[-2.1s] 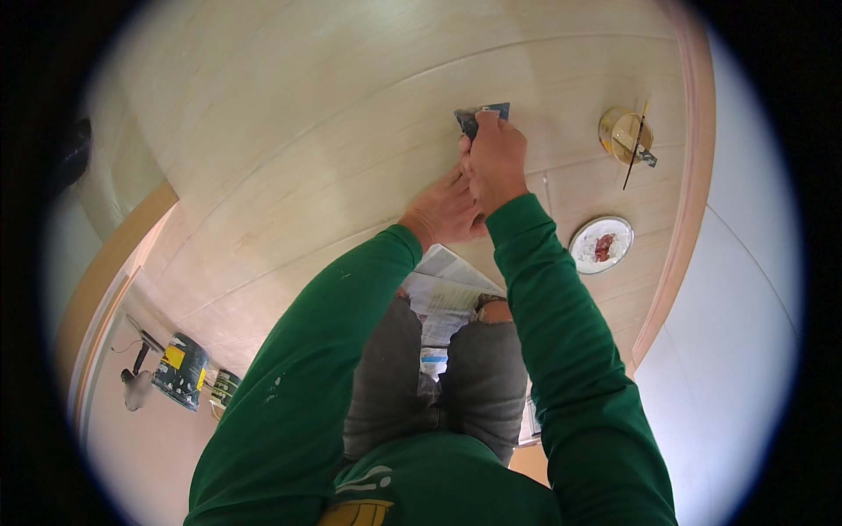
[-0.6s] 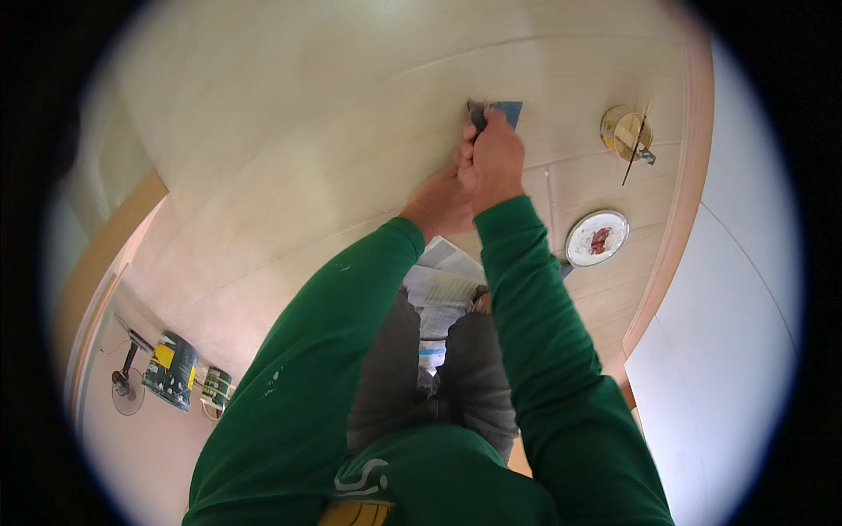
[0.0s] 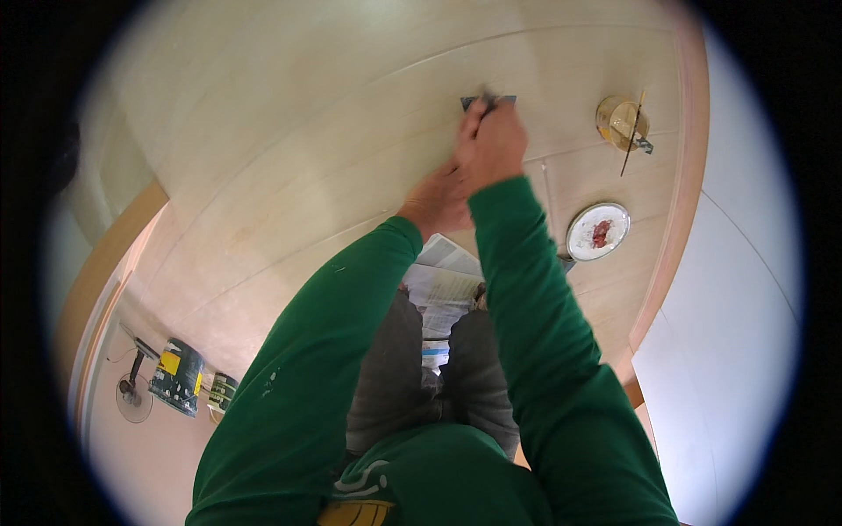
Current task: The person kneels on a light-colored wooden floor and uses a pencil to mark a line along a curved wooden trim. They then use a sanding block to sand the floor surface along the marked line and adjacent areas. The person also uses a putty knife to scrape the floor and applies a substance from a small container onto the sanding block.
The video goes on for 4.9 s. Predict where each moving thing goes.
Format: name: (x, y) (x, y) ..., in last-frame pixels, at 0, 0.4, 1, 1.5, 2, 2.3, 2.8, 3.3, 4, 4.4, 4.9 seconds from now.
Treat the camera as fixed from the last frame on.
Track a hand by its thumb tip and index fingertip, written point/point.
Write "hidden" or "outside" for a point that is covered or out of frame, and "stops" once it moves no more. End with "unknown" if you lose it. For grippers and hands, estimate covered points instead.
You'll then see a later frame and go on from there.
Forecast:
wide blue plastic scraper: (482, 104) (487, 112) (482, 107) (485, 125) (475, 115) (502, 125) (516, 122) (497, 122) (476, 119) (477, 118) (460, 123)
narrow stained blue scraper: (488, 104) (482, 134) (469, 132) (525, 210) (530, 280) (514, 263) (518, 269) (524, 255) (478, 151) (481, 144) (470, 107)
left hand: (484, 206)/(491, 180) (483, 204)/(479, 174) (482, 200)/(478, 170) (484, 190)/(492, 157) (464, 143)/(446, 125) (489, 146)/(448, 125) (502, 148)/(488, 126) (487, 173)/(483, 139) (469, 192)/(465, 150) stops
right hand: (495, 108)/(480, 113) (494, 126)/(485, 137) (477, 114)/(467, 122) (539, 197)/(521, 197) (535, 270)/(525, 280) (521, 262)/(524, 250) (527, 257)/(518, 263) (536, 243)/(522, 252) (488, 143)/(477, 157) (484, 135)/(478, 143) (481, 102)/(470, 116)

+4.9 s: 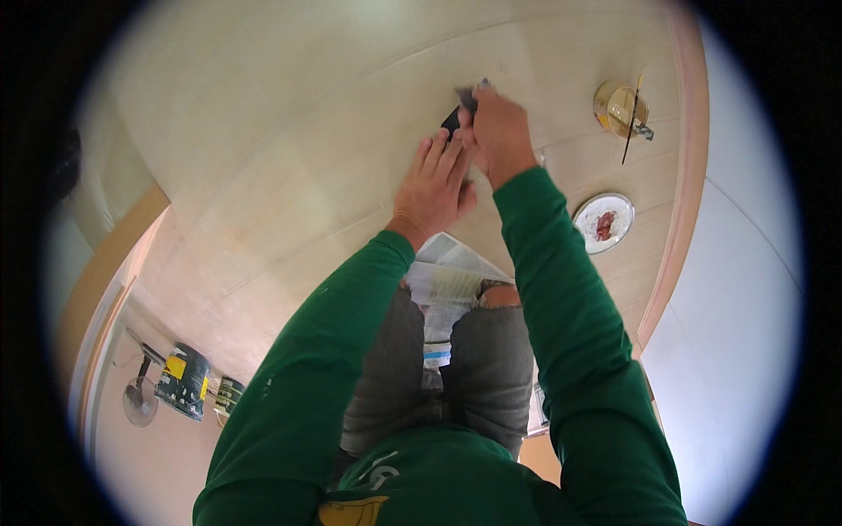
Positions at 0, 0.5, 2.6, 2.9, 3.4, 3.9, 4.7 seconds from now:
wide blue plastic scraper: (458, 117) (471, 111) (469, 105) (465, 108) (466, 107) (473, 98) (463, 96)
narrow stained blue scraper: (467, 100) (487, 113) (503, 106) (487, 101) (491, 109) (461, 121) (465, 115)
right hand: (478, 94)/(467, 108) (491, 105)/(484, 119) (513, 87)/(496, 92) (502, 98)/(493, 113) (494, 100)/(490, 115) (474, 108)/(464, 122) (473, 96)/(462, 114)

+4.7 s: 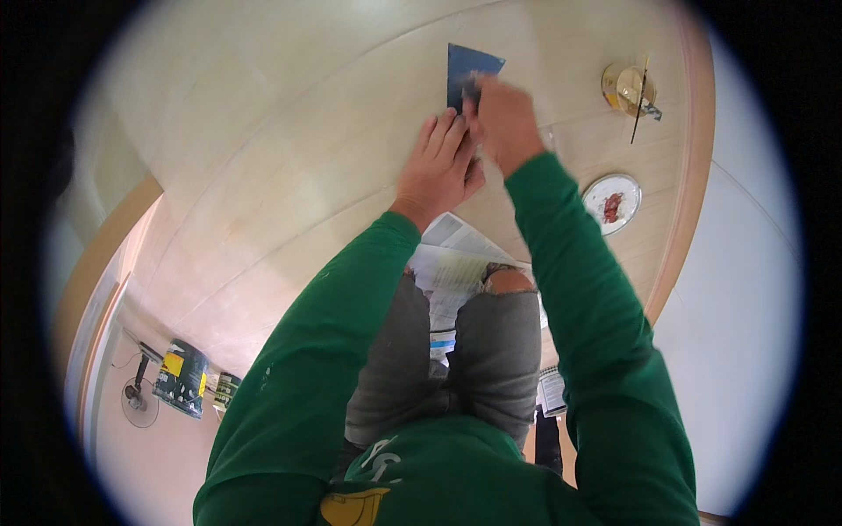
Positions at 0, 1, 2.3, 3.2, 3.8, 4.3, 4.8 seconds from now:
wide blue plastic scraper: (468, 72) (427, 97) (483, 204) (449, 230) (470, 237) (432, 198) (429, 149)
narrow stained blue scraper: (471, 92) (542, 213) (539, 231) (518, 231) (523, 237) (434, 104) (434, 104)
left hand: (474, 163)/(472, 128) (451, 115)/(405, 90) (475, 194)/(472, 196) (431, 221)/(435, 228) (458, 222)/(455, 226) (415, 198)/(426, 200) (437, 189)/(434, 165)
right hand: (479, 72)/(467, 91) (539, 213)/(533, 205) (533, 243)/(534, 225) (527, 229)/(511, 243) (530, 233)/(514, 234) (473, 196)/(461, 191) (436, 129)/(414, 147)

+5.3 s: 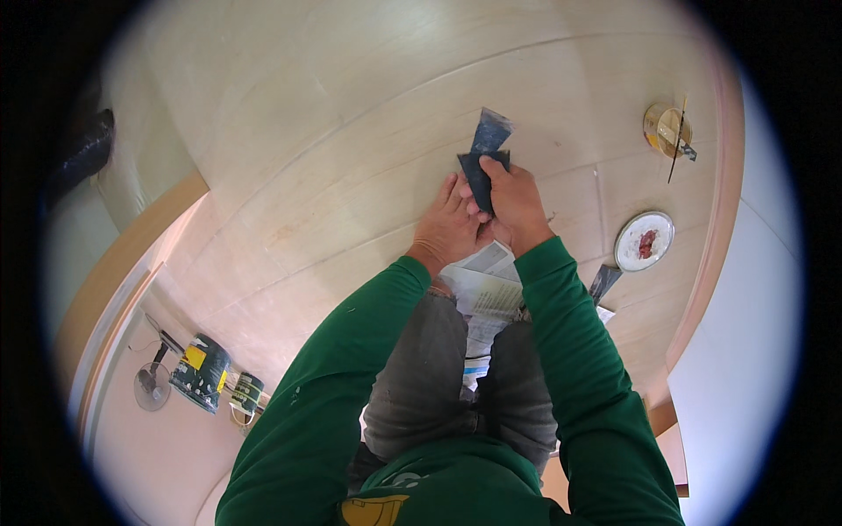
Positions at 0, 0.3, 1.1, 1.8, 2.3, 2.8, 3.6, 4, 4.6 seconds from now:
wide blue plastic scraper: (480, 176) (470, 174) (485, 130) (490, 171) (470, 159) (487, 161) (497, 155) (506, 114) (497, 124)
narrow stained blue scraper: (489, 134) (489, 134) (498, 113) (487, 131) (488, 127) (491, 129) (483, 133) (482, 135) (477, 124)
left hand: (489, 226)/(488, 201) (488, 226)/(483, 199) (490, 225)/(483, 193) (489, 226)/(483, 194) (485, 226)/(478, 202) (490, 223)/(482, 191) (491, 224)/(492, 180) (491, 222)/(491, 179) (490, 224)/(486, 187)
right hand: (487, 155)/(471, 174) (484, 143)/(470, 161) (493, 122)/(478, 133) (495, 156)/(480, 173) (484, 146)/(471, 159) (492, 138)/(478, 155) (502, 132)/(494, 145) (506, 105)/(496, 117) (510, 125)/(491, 129)

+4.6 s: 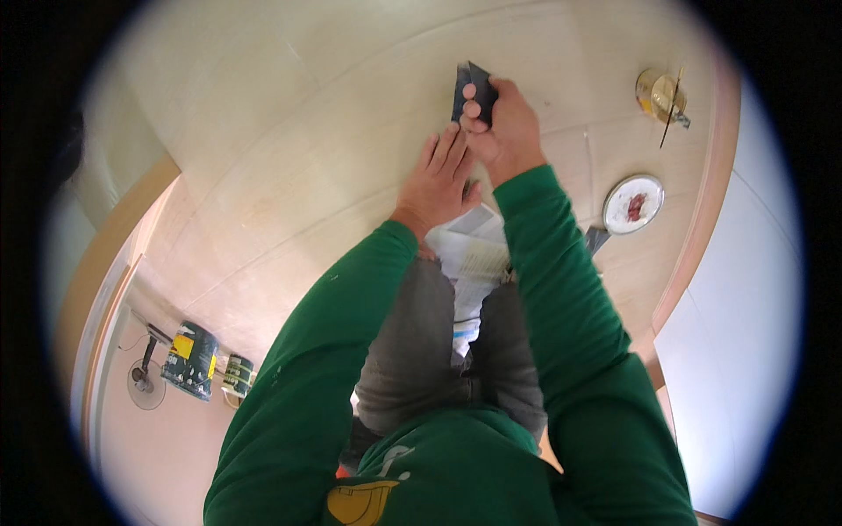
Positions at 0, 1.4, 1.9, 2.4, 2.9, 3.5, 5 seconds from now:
wide blue plastic scraper: (483, 91) (456, 83) (490, 64) (466, 94) (487, 109) (468, 138) (547, 190)
narrow stained blue scraper: (462, 91) (487, 82) (466, 100) (458, 117) (467, 104) (473, 97) (453, 122)
left hand: (475, 193)/(471, 155) (475, 198)/(475, 163) (479, 193)/(477, 151) (479, 191)/(474, 148) (477, 190)/(478, 144) (477, 190)/(469, 158) (443, 146)/(428, 135)
right hand: (496, 92)/(476, 96) (464, 88)/(451, 84) (499, 60)/(479, 63) (473, 82)/(459, 90) (485, 80)/(476, 96) (472, 114)/(457, 127) (552, 211)/(554, 200)

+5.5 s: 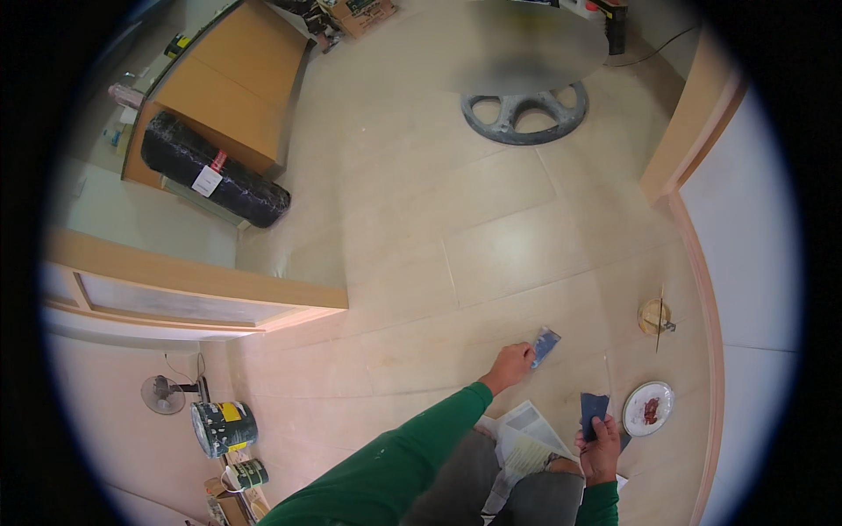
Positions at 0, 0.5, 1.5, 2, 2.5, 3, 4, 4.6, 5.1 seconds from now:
wide blue plastic scraper: (593, 413) (576, 375) (560, 354) (552, 339) (547, 334) (549, 331) (553, 329) (555, 337) (556, 329)
narrow stained blue scraper: (543, 346) (561, 344) (569, 343) (563, 327) (566, 327) (569, 328) (568, 327) (568, 328) (571, 319)
left hand: (534, 350)/(529, 353) (551, 386)/(555, 366) (550, 397)/(553, 386) (551, 395)/(551, 382) (547, 391)/(550, 376) (547, 385)/(546, 365) (550, 384)/(552, 365) (551, 383)/(551, 362) (553, 381)/(557, 354)
right hand: (600, 418)/(597, 415) (585, 364)/(574, 369) (566, 344)/(558, 353) (559, 332)/(551, 341) (553, 322)/(545, 330) (556, 322)/(548, 331) (561, 322)/(552, 325) (562, 326)/(555, 332) (560, 318)/(554, 325)

